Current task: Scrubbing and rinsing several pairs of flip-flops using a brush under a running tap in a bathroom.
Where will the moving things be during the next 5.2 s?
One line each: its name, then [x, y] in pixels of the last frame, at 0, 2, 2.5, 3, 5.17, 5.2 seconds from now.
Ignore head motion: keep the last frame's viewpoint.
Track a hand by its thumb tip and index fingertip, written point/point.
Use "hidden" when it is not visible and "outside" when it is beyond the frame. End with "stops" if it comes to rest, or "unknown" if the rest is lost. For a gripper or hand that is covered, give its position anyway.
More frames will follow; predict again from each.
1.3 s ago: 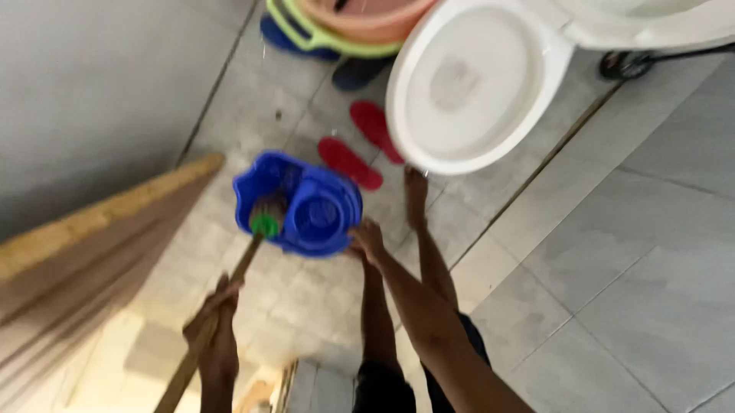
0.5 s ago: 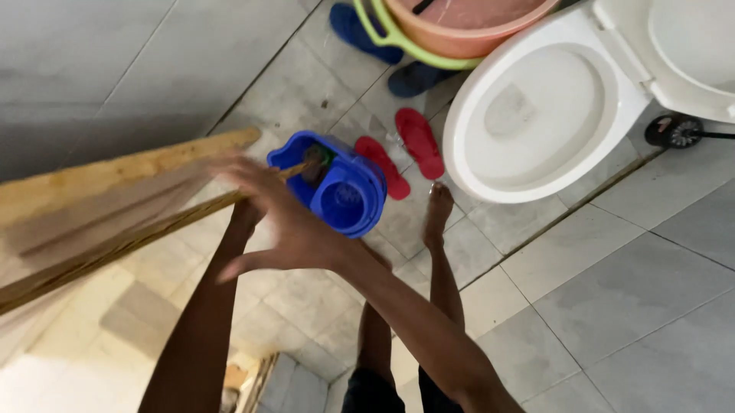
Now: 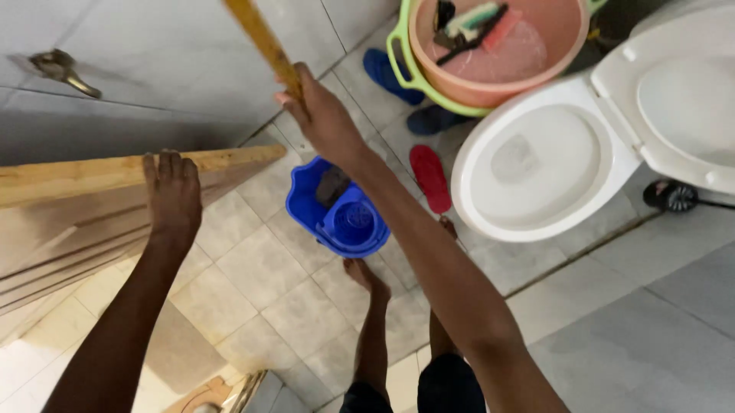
wooden-handled mop: [289, 83] [105, 32] [105, 32] [268, 25] [256, 120] [256, 120]
brown wooden door: [115, 218] [179, 329] [212, 106] stops
brass tap with handle: [62, 71] hidden [49, 18] [19, 58] hidden hidden
left hand: [191, 182]/[180, 158] [284, 337]/[275, 323] [124, 153]/[124, 139] outside unknown

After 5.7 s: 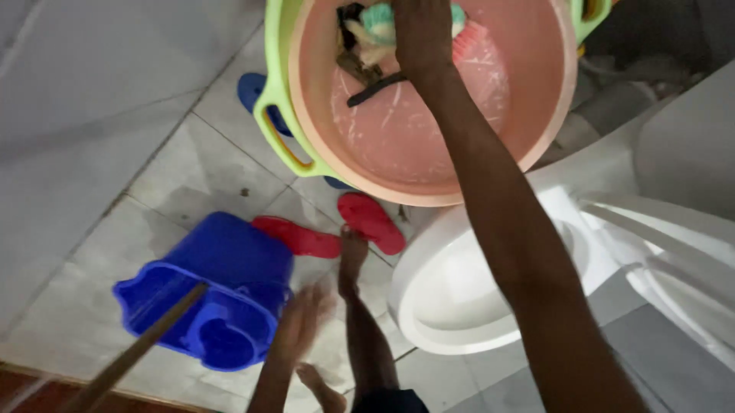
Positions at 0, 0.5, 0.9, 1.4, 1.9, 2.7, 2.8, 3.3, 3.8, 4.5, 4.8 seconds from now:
green-bristled scrub brush: [411, 21] [455, 323] outside outside outside outside outside outside outside outside outside
blue flip-flop: [338, 182] [334, 207] outside outside outside outside outside outside outside outside outside
left hand: [326, 289]/[325, 271] [331, 219]/[325, 216] outside outside outside outside outside outside outside outside outside
right hand: [407, 27]/[405, 2] [425, 332]/[437, 278] outside outside outside outside outside outside outside outside outside

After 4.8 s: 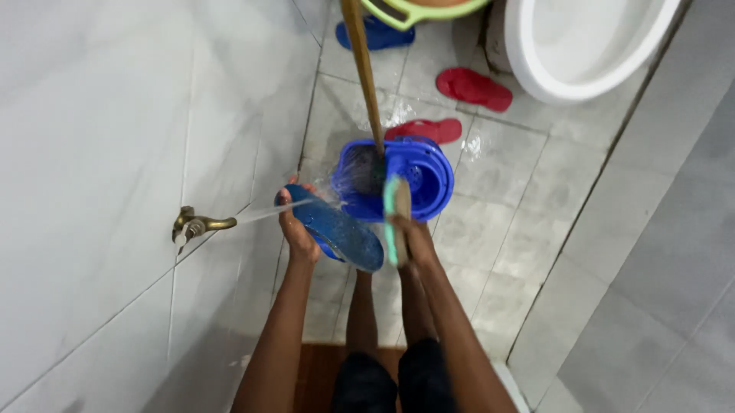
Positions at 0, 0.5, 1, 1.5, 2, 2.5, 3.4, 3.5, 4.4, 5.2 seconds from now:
green-bristled scrub brush: [397, 220] [360, 183] [341, 183] [351, 166] [333, 242] [350, 173] [362, 232] [347, 235] [355, 173] [337, 235]
blue flip-flop: [331, 227] [337, 218] [343, 235] [351, 245] [343, 230] [355, 247] [338, 243] [333, 230] [350, 243] [341, 232]
left hand: [279, 194]/[297, 178] [306, 249]/[307, 226] [312, 177]/[335, 177] [311, 187]/[340, 180] [311, 184]/[341, 177] [315, 188]/[342, 182] [304, 202]/[332, 194] [312, 198]/[335, 193] [321, 210]/[326, 232] [318, 209]/[328, 223]
right hand: [387, 215]/[389, 209] [358, 185]/[353, 187] [335, 195]/[357, 180] [339, 200]/[349, 168] [339, 233]/[348, 202] [342, 199]/[352, 166] [338, 255]/[365, 208] [338, 255]/[358, 215] [349, 199]/[361, 170] [343, 221]/[354, 192]

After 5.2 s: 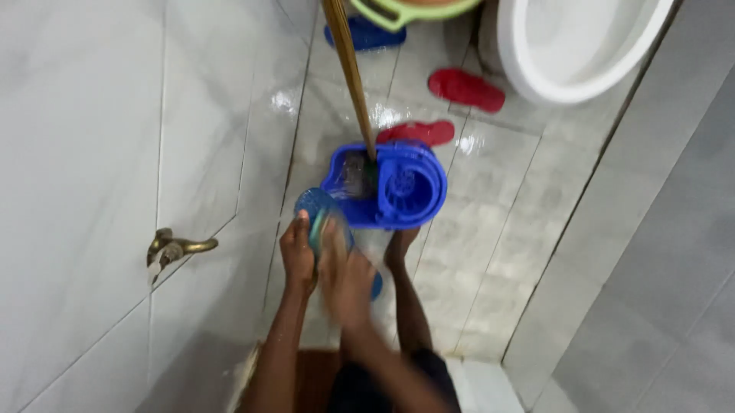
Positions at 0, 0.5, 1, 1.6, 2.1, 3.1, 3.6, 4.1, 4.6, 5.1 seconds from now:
green-bristled scrub brush: [328, 239] [381, 228] [347, 208] [328, 209] [322, 218] [353, 230] [348, 182] [325, 254] [359, 150] [428, 202]
blue flip-flop: [333, 235] [346, 237] [318, 215] [316, 205] [328, 199] [336, 209] [341, 231] [330, 214] [327, 229] [348, 186]
left hand: [308, 212]/[320, 226] [306, 197]/[315, 193] [277, 180]/[312, 171] [296, 195]/[335, 189] [294, 200]/[338, 191] [304, 179]/[339, 172] [315, 197]/[347, 189] [299, 200]/[348, 190] [305, 184]/[347, 191] [286, 177]/[295, 152]
right hand: [334, 224]/[345, 195] [370, 215]/[388, 184] [321, 224]/[358, 176] [324, 210]/[335, 179] [321, 215]/[330, 180] [339, 239]/[360, 215] [343, 199]/[365, 165] [326, 242]/[339, 207] [346, 170]/[357, 121] [404, 203]/[435, 192]

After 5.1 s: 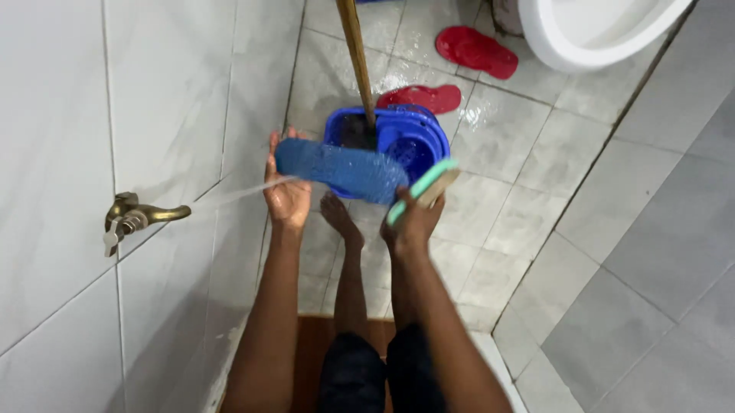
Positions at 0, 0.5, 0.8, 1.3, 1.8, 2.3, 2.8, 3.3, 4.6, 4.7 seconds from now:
green-bristled scrub brush: [423, 190] [338, 256] [333, 194] [333, 181] [346, 178] [334, 200] [335, 181] [380, 195] [379, 180] [378, 191]
blue flip-flop: [341, 171] [342, 241] [341, 258] [350, 272] [342, 256] [335, 293] [338, 283] [324, 218] [341, 227] [337, 240]
left hand: [276, 159]/[285, 132] [316, 185]/[347, 178] [313, 193]/[336, 179] [310, 201]/[332, 191] [317, 187]/[336, 181] [332, 189]/[344, 201] [344, 204]/[340, 196] [346, 187]/[337, 168] [322, 218]/[330, 203] [304, 211]/[328, 194]
right hand: [399, 191]/[430, 181] [340, 265]/[361, 229] [338, 214]/[355, 180] [327, 210]/[340, 177] [341, 182]/[357, 149] [326, 216]/[338, 182] [328, 192]/[339, 158] [356, 219]/[370, 174] [359, 195]/[382, 148] [356, 200]/[379, 151]

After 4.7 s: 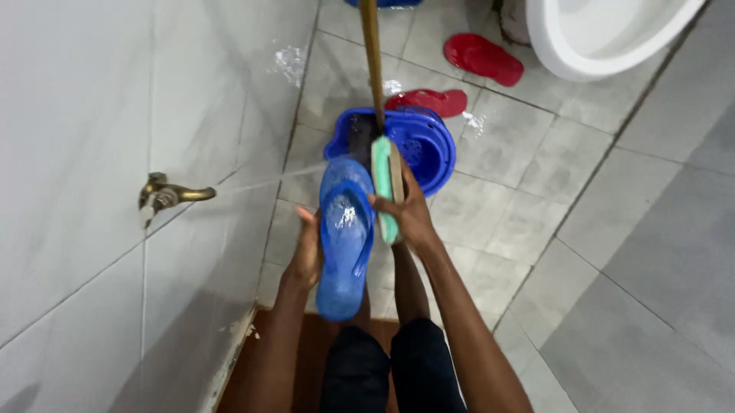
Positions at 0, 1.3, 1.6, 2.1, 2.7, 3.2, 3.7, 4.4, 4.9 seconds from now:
green-bristled scrub brush: [387, 189] [376, 212] [357, 166] [321, 145] [321, 177] [303, 177] [391, 204] [353, 151] [351, 138]
blue flip-flop: [345, 237] [334, 256] [325, 224] [331, 226] [308, 208] [313, 218] [328, 183] [336, 208] [347, 206]
left hand: [313, 207]/[336, 191] [326, 187]/[335, 189] [305, 162]/[327, 157] [291, 173]/[317, 161] [283, 175]/[309, 160] [279, 173]/[304, 163] [283, 182]/[278, 159] [322, 162]/[347, 169] [326, 169]/[351, 170]
right hand: [365, 198]/[389, 150] [359, 213]/[375, 175] [330, 174]/[355, 138] [314, 170]/[324, 135] [317, 197]/[330, 165] [307, 174]/[322, 142] [380, 188]/[384, 182] [339, 167]/[370, 151] [331, 177]/[345, 145]

